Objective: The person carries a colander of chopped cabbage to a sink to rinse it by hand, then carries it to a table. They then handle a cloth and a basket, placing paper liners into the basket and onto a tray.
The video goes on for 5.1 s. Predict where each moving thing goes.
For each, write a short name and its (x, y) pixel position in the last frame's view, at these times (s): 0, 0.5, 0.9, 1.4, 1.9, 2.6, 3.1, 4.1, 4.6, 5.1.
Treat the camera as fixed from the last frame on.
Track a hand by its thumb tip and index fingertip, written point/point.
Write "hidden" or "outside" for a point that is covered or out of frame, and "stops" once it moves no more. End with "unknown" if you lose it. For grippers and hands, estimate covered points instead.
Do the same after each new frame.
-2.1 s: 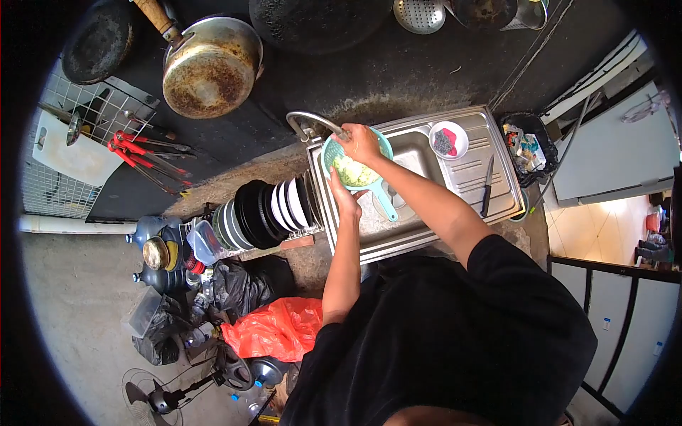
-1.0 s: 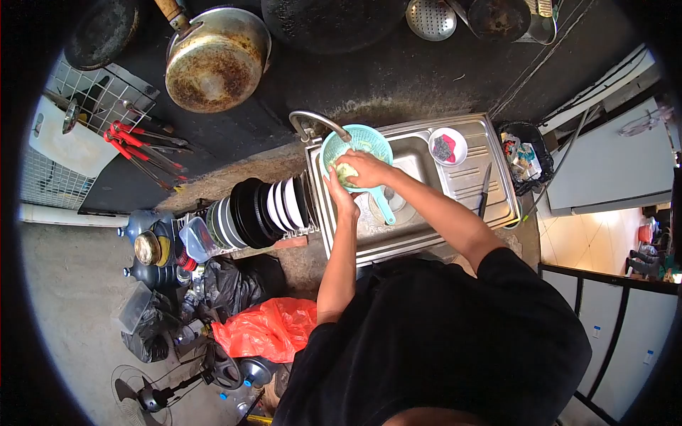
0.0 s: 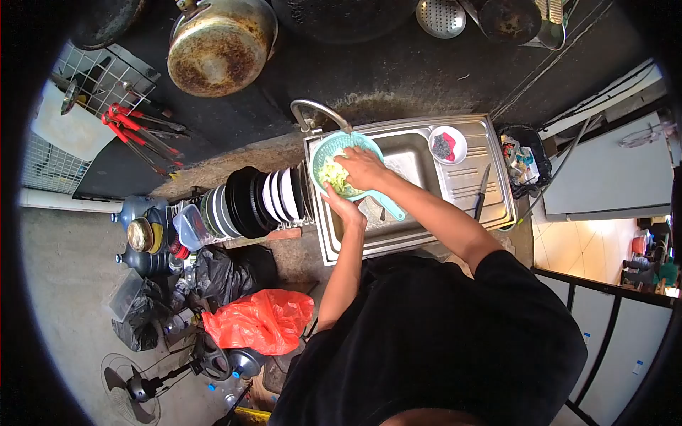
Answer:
teal colander of chopped cabbage: (347, 165) (355, 173) (355, 174) (356, 172) (355, 156) (358, 155) (350, 155) (361, 141) (372, 147) (370, 157)
left hand: (324, 184)/(324, 182) (331, 192)/(328, 193) (335, 193)/(327, 199) (333, 190)/(327, 192) (331, 166)/(336, 164) (332, 166)/(338, 164) (324, 168)/(335, 162) (334, 153)/(345, 149) (316, 134)/(307, 142) (309, 114)/(326, 121)
right hand: (352, 177)/(338, 158) (355, 181)/(352, 156) (352, 185)/(346, 160) (351, 184)/(345, 160) (361, 165)/(347, 149) (349, 148)/(339, 147) (346, 144)/(339, 138) (402, 141)/(404, 147) (386, 167)/(385, 179) (384, 176)/(381, 188)

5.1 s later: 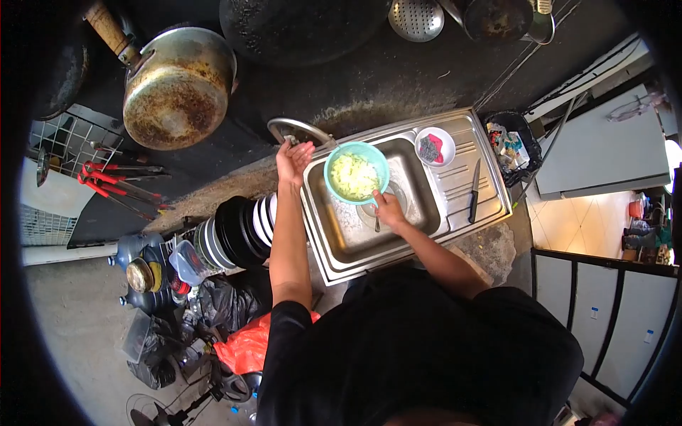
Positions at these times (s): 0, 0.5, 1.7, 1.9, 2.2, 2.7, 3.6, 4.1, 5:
teal colander of chopped cabbage: (356, 173) (368, 176) (369, 183) (368, 184) (360, 187) (343, 191) (349, 200) (348, 208) (344, 210)
black-handled kitchen knife: (474, 192) (474, 192) (474, 192) (474, 192) (474, 192) (474, 192) (471, 186) (428, 197) (447, 200)
left hand: (287, 138)/(305, 142) (306, 193)/(312, 191) (347, 229)/(352, 228) (343, 226)/(350, 227) (345, 221)/(366, 225) (348, 219)/(360, 225) (354, 226)/(363, 235) (349, 232)/(355, 239) (351, 235)/(358, 240)
right hand: (373, 191)/(372, 203) (380, 196)/(379, 208) (383, 209)/(380, 220) (380, 211)/(377, 224) (373, 212)/(369, 224) (394, 229)/(393, 229) (467, 203)/(474, 202) (438, 214)/(441, 210) (453, 217)/(461, 216)

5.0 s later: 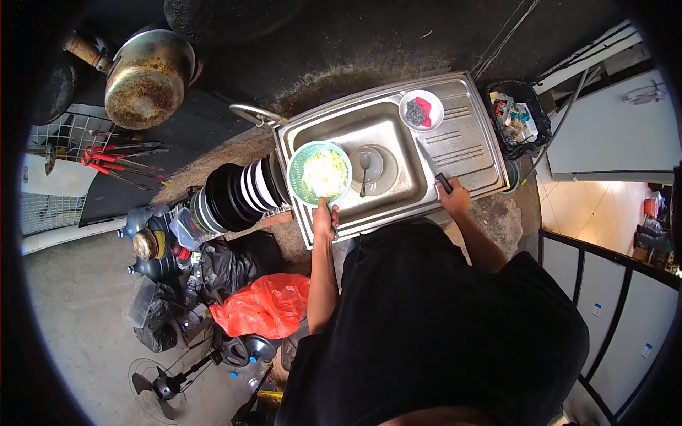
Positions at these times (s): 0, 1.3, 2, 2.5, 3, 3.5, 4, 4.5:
teal colander of chopped cabbage: (320, 174) (313, 176) (352, 176) (391, 165) (378, 179) (338, 196) (323, 204) (388, 198)
black-handled kitchen knife: (433, 166) (463, 170) (463, 170) (463, 170) (463, 170) (463, 170) (451, 177) (468, 233)
left hand: (325, 198)/(334, 204) (312, 200)/(319, 211) (349, 212)/(356, 223) (331, 207)/(338, 208) (337, 185)/(338, 175) (314, 206)/(315, 195) (301, 218)/(300, 209) (364, 206)/(367, 193)
right hand: (440, 184)/(449, 184) (402, 200)/(403, 198) (358, 201)/(355, 210) (406, 186)/(403, 203) (392, 202)/(392, 210) (466, 191)/(478, 189) (448, 195)/(445, 200) (455, 259)/(451, 260)

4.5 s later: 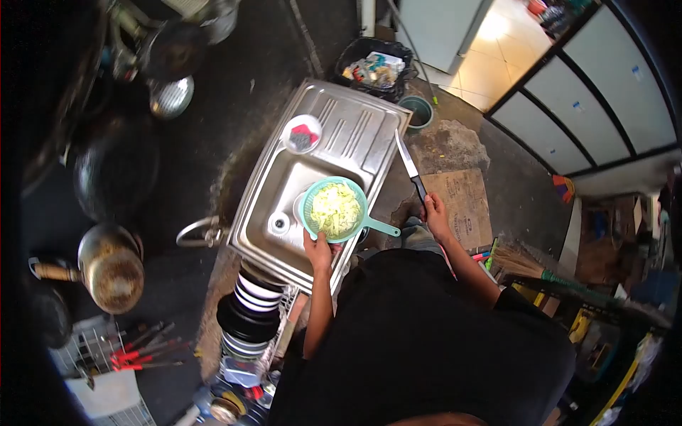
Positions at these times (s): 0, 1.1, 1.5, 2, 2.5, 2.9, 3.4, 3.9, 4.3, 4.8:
teal colander of chopped cabbage: (334, 210) (577, 156) (610, 197) (618, 250) (622, 284) (616, 300) (617, 302) (617, 302) (617, 302) hidden
black-handled kitchen knife: (411, 170) (581, 183) (610, 217) (619, 264) (622, 292) (614, 304) (616, 299) (613, 305) hidden hidden
left hand: (322, 231)/(316, 221) (568, 142)/(568, 141) (613, 181)/(611, 178) (624, 204)/(620, 205) (635, 217)/(631, 218) (645, 249)/(642, 250) (641, 270)/(638, 271) (640, 285)/(637, 286) (647, 290)/(648, 286) (648, 272)/(644, 271)
right hand: (424, 197)/(423, 201) (575, 182)/(569, 187) (605, 206)/(601, 212) (618, 254)/(612, 264) (623, 282)/(618, 286) (617, 293)/(612, 297) (622, 290)/(619, 291) (620, 297)/(618, 299) (640, 301)/(639, 300) (643, 286)/(641, 287)

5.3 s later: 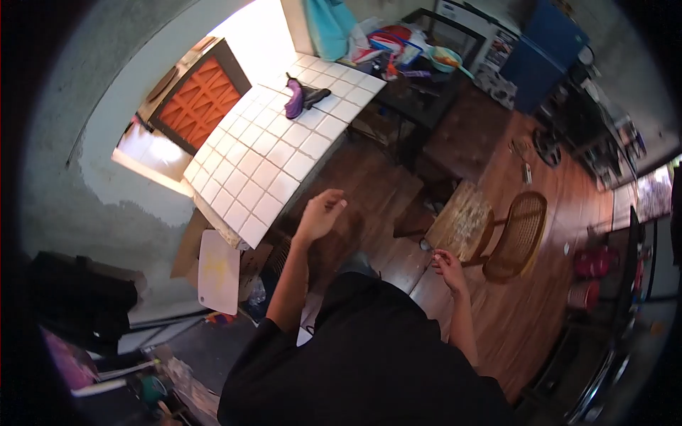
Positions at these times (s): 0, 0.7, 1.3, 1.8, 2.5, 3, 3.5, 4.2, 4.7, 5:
purple and grey cloth: (302, 98) (319, 96) (320, 77) (340, 70) (347, 95) (308, 114) (303, 118) (322, 91) (319, 96) (319, 96)
empty red oval basket: (392, 34) (392, 34) (392, 34) (392, 34) (392, 34) (392, 34) (392, 34) (406, 16) (404, 46) (375, 68)
left hand: (345, 202)/(341, 193) (332, 94)/(331, 89) (311, 68)/(315, 64) (332, 56)/(335, 46) (335, 71)/(341, 72) (314, 81)/(306, 86) (332, 85)/(312, 77) (360, 47)/(351, 44) (413, 49)/(404, 51) (389, 61)/(377, 65)
right hand: (436, 255)/(435, 252) (365, 99)/(357, 103) (317, 60)/(308, 46) (346, 30)/(329, 31) (353, 82)/(346, 70) (400, 53)/(398, 54) (426, 36)/(427, 38) (421, 22)/(422, 24) (428, 46)/(429, 49) (421, 26)/(421, 28)

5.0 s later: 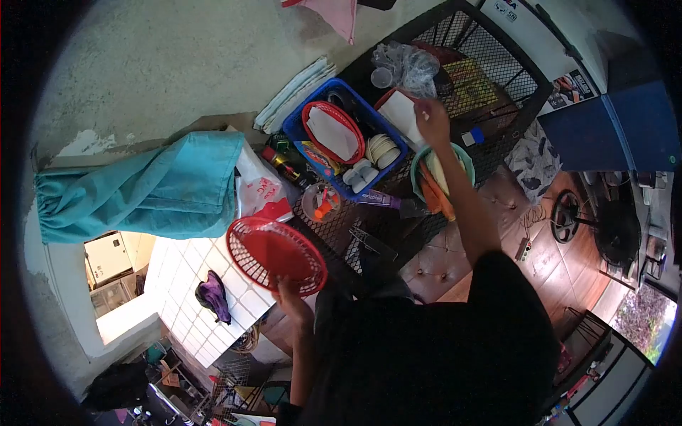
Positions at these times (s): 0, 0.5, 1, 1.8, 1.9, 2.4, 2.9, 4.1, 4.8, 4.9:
empty red oval basket: (276, 257) (266, 266) (268, 265) (267, 267) (267, 267) stops
stack of red baskets with paper liner: (332, 132) (330, 128) (322, 131) (327, 129) (335, 131) (324, 132) (337, 96) (329, 133) stops
right hand: (416, 103)/(417, 103) (346, 142)/(354, 126) (340, 153)/(342, 132) (345, 144)/(349, 125) (354, 132)/(360, 118) (353, 136)/(358, 129) (365, 105)/(370, 100) (353, 133)/(359, 125) (432, 79)/(451, 92) (433, 76)/(450, 89)

